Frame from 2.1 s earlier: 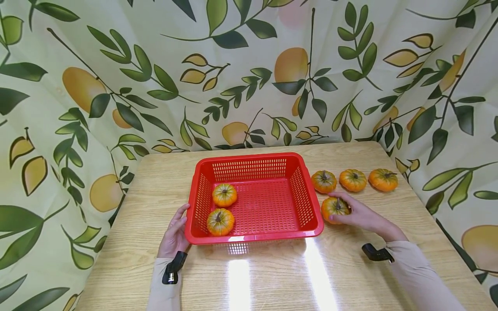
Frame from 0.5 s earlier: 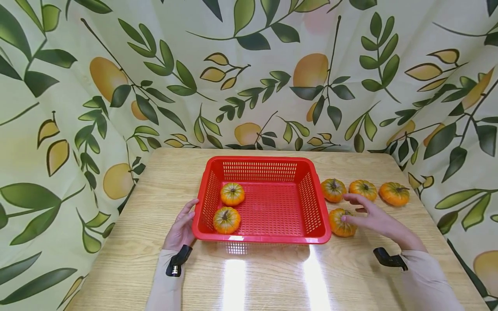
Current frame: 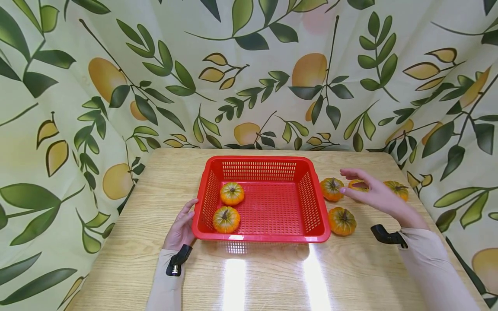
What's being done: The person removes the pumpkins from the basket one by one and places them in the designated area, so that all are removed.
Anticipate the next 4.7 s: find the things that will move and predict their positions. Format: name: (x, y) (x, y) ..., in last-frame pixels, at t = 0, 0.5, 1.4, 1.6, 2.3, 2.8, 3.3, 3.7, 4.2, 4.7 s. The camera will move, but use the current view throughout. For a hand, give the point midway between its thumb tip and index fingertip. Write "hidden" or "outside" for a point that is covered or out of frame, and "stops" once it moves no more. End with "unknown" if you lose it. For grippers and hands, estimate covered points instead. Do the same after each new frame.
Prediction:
right hand: (346, 182) (321, 167) (275, 161) (263, 162) (237, 165) (231, 175) (227, 182) (227, 188) (226, 195) (227, 199)

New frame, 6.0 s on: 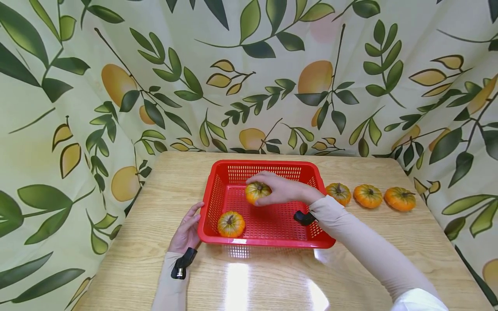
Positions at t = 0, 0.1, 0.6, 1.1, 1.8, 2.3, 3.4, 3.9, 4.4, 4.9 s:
small orange pumpkin: (258, 193) (260, 192) (278, 184) (292, 183) (317, 181) (333, 181) (354, 190) (361, 197) (366, 204) (371, 211)
right hand: (252, 195) (254, 194) (272, 187) (286, 184) (311, 179) (329, 179) (351, 187) (357, 194) (363, 201) (369, 207)

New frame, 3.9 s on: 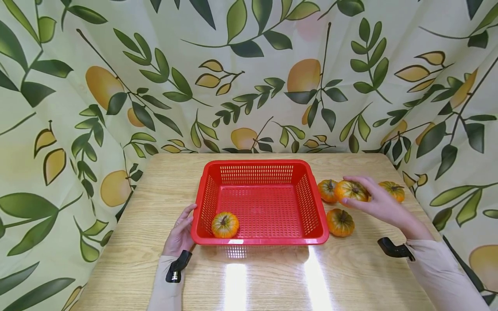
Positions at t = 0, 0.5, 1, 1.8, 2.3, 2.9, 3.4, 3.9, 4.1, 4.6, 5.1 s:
small orange pumpkin: (352, 193) (357, 199) (362, 206) (366, 211) (367, 214) (369, 219) stops
right hand: (348, 190) (354, 196) (361, 201) (365, 206) (366, 210) (368, 214) stops

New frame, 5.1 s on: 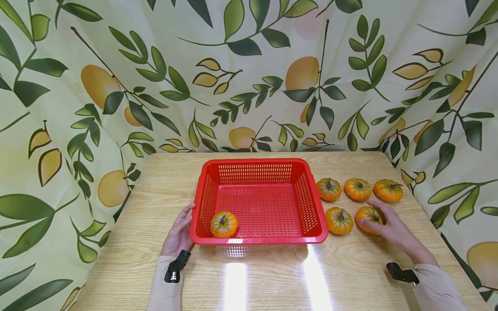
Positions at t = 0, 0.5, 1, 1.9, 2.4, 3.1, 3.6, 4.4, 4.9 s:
right hand: (370, 212) (370, 202) (357, 184) (304, 170) (277, 171) (236, 177) (221, 189) (215, 217) (214, 226)

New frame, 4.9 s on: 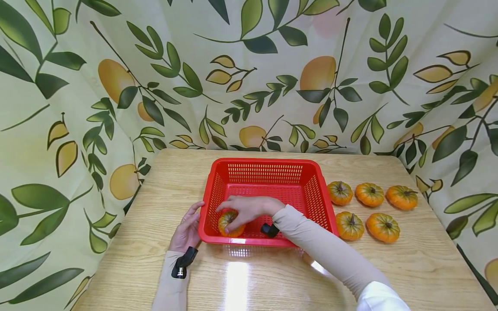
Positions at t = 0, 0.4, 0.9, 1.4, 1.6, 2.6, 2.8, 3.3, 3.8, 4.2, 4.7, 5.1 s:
small orange pumpkin: (231, 224) (230, 224) (234, 225) (237, 221) (241, 214) (278, 195) (284, 191) (300, 186) (315, 184) (322, 186) (335, 184) (350, 183)
right hand: (222, 225) (225, 230) (230, 232) (232, 226) (237, 218) (273, 196) (279, 192) (295, 187) (308, 184) (315, 180) (331, 172) (348, 169)

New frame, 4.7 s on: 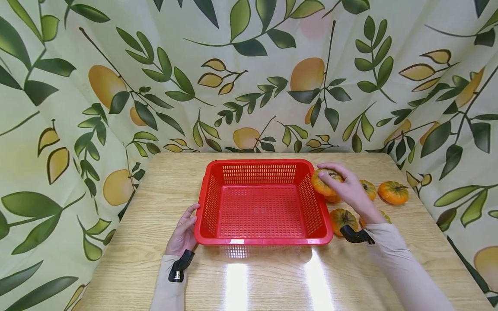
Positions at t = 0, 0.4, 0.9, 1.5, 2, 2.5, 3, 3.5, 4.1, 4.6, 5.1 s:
small orange pumpkin: (328, 181) (342, 180) (373, 183) (395, 188) (409, 197) (415, 205) (416, 212) (415, 219) (410, 223) stops
left hand: (198, 213) (199, 213) (198, 213) (198, 213) (198, 213) (198, 213) (198, 213) (198, 213) (199, 213) (199, 212) (174, 192)
right hand: (323, 170) (340, 167) (373, 169) (397, 173) (412, 182) (418, 189) (419, 197) (419, 204) (417, 208) (421, 207) (439, 188)

